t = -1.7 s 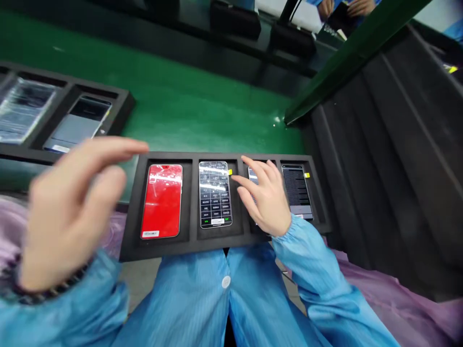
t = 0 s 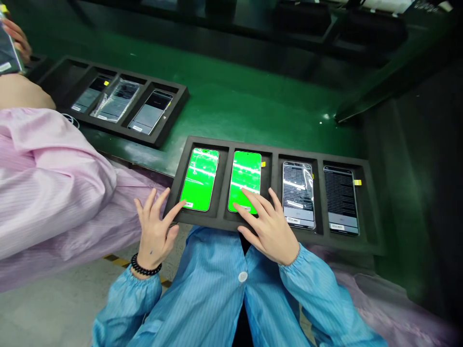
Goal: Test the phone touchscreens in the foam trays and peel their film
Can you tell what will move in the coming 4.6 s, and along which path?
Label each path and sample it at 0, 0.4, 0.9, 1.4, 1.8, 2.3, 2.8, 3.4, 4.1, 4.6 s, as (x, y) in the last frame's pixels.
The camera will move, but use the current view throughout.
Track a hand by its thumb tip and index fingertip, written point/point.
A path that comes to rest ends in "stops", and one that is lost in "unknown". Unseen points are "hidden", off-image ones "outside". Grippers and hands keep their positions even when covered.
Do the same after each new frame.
smartphone with yellow-tabbed film: (245, 182) (245, 182) (245, 182) (245, 182) (245, 182) (245, 182) (245, 182) (247, 180) (245, 182) (267, 215)
left hand: (177, 225)/(183, 199) (180, 225)/(185, 199) (180, 225)/(183, 198) (177, 226)/(178, 197) (183, 208)/(186, 169) (215, 195)/(219, 170) (210, 212)/(221, 198) (223, 184)/(229, 174) (220, 190)/(226, 178) (251, 197)/(251, 173)
right hand: (238, 225)/(233, 205) (238, 226)/(233, 205) (238, 225)/(232, 202) (239, 225)/(233, 201) (259, 201)/(251, 187) (265, 179)/(256, 165) (266, 156)/(260, 153) (267, 154)/(263, 157) (260, 150)/(255, 154) (316, 152)/(299, 166)

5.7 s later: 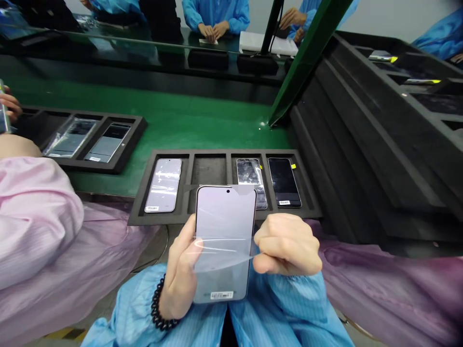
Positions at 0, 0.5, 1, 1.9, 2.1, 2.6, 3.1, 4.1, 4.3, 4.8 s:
smartphone with clear film: (163, 185) (163, 185) (163, 185) (163, 185) (163, 185) (166, 184) (158, 185) (224, 229) (223, 234) (227, 232)
smartphone with yellow-tabbed film: (224, 243) (238, 232) (234, 234) (218, 218) (196, 183) (212, 172) stops
left hand: (200, 234)/(215, 210) (221, 216)/(230, 205) (220, 216)/(232, 205) (200, 206)/(211, 197) (184, 180)/(190, 174) (167, 159)/(170, 163) (152, 160)/(152, 159) (209, 213)/(206, 192) (207, 219)/(203, 195) (216, 213)/(214, 194)
right hand: (253, 270)/(251, 257) (238, 184)/(237, 199) (255, 176)/(227, 185) (281, 170)/(270, 170) (287, 178)/(278, 176) (282, 182)/(271, 181) (279, 182)/(266, 184) (240, 229)/(242, 235) (250, 249)/(245, 247) (248, 216)/(249, 228)

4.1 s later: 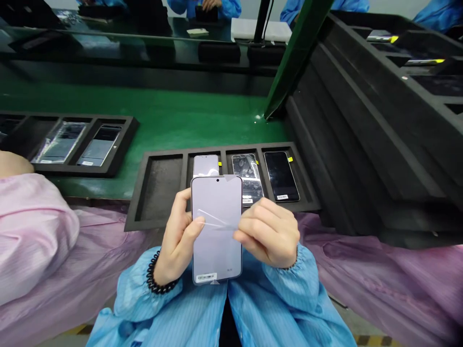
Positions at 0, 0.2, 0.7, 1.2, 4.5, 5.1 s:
smartphone with clear film: (217, 229) (211, 236) (212, 235) (223, 234) (223, 230) (221, 225)
left hand: (203, 214)/(199, 192) (200, 220)/(196, 195) (210, 213)/(207, 193) (222, 208)/(222, 196) (211, 210)/(230, 196) (213, 227)/(227, 195)
right hand: (233, 230)/(236, 234) (242, 251)/(239, 247) (240, 216)/(242, 228) (227, 188)/(228, 201) (243, 191)/(232, 193) (255, 214)/(252, 211)

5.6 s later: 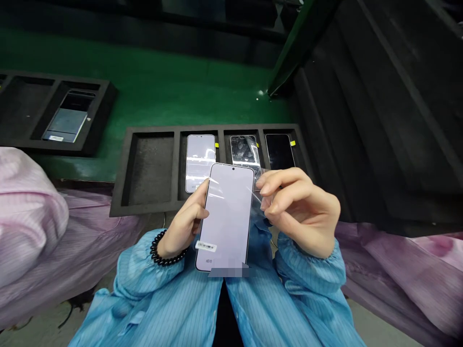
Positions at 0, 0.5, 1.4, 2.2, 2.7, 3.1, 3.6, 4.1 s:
smartphone with clear film: (226, 218) (223, 215) (224, 222) (229, 225) (230, 227) (183, 200) (131, 169) (154, 167)
left hand: (210, 212)/(227, 182) (205, 200)/(226, 176) (223, 207)/(229, 184) (214, 218)/(228, 182) (216, 221)/(232, 186) unknown
right hand: (258, 206)/(264, 213) (246, 188)/(237, 188) (227, 187)/(208, 190) (230, 220)/(235, 218) (234, 240)/(234, 239) unknown

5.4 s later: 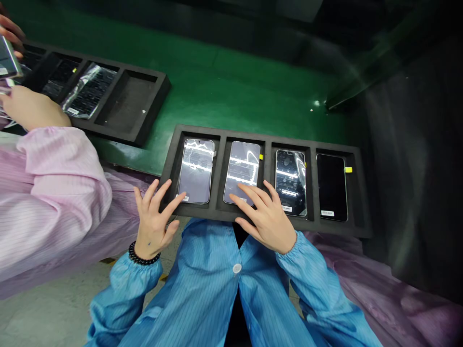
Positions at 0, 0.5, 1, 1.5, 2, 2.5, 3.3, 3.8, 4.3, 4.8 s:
black foam tray with four phones: (268, 180) (268, 180) (268, 180) (268, 180) (268, 180) (268, 180) (268, 180) (264, 176) (249, 132) (207, 97)
left hand: (179, 219)/(187, 194) (177, 220)/(179, 189) (178, 221)/(182, 190) (177, 222)/(183, 192) (172, 220)/(176, 187) (192, 188)/(194, 161) (194, 197)/(188, 162) (217, 195)/(217, 168) (202, 165)/(201, 150) (205, 138)/(207, 128)
right hand: (235, 217)/(231, 198) (236, 217)/(231, 195) (237, 216)/(231, 194) (237, 217)/(232, 193) (268, 181)/(265, 167) (264, 182)/(258, 178) (311, 184)/(320, 157) (360, 209)/(372, 196) (320, 176)/(341, 165) unknown

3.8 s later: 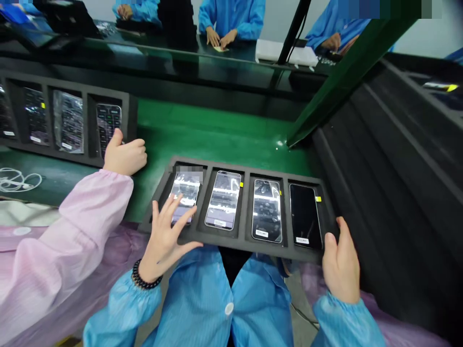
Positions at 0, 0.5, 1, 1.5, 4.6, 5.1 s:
black foam tray with four phones: (245, 207) (227, 169) (187, 145) (140, 116) hidden hidden
left hand: (199, 234)/(195, 208) (184, 204)/(182, 191) (187, 179)/(190, 169) (182, 173)/(180, 162) unknown
right hand: (329, 233)/(338, 218) (290, 204)/(307, 192) unknown

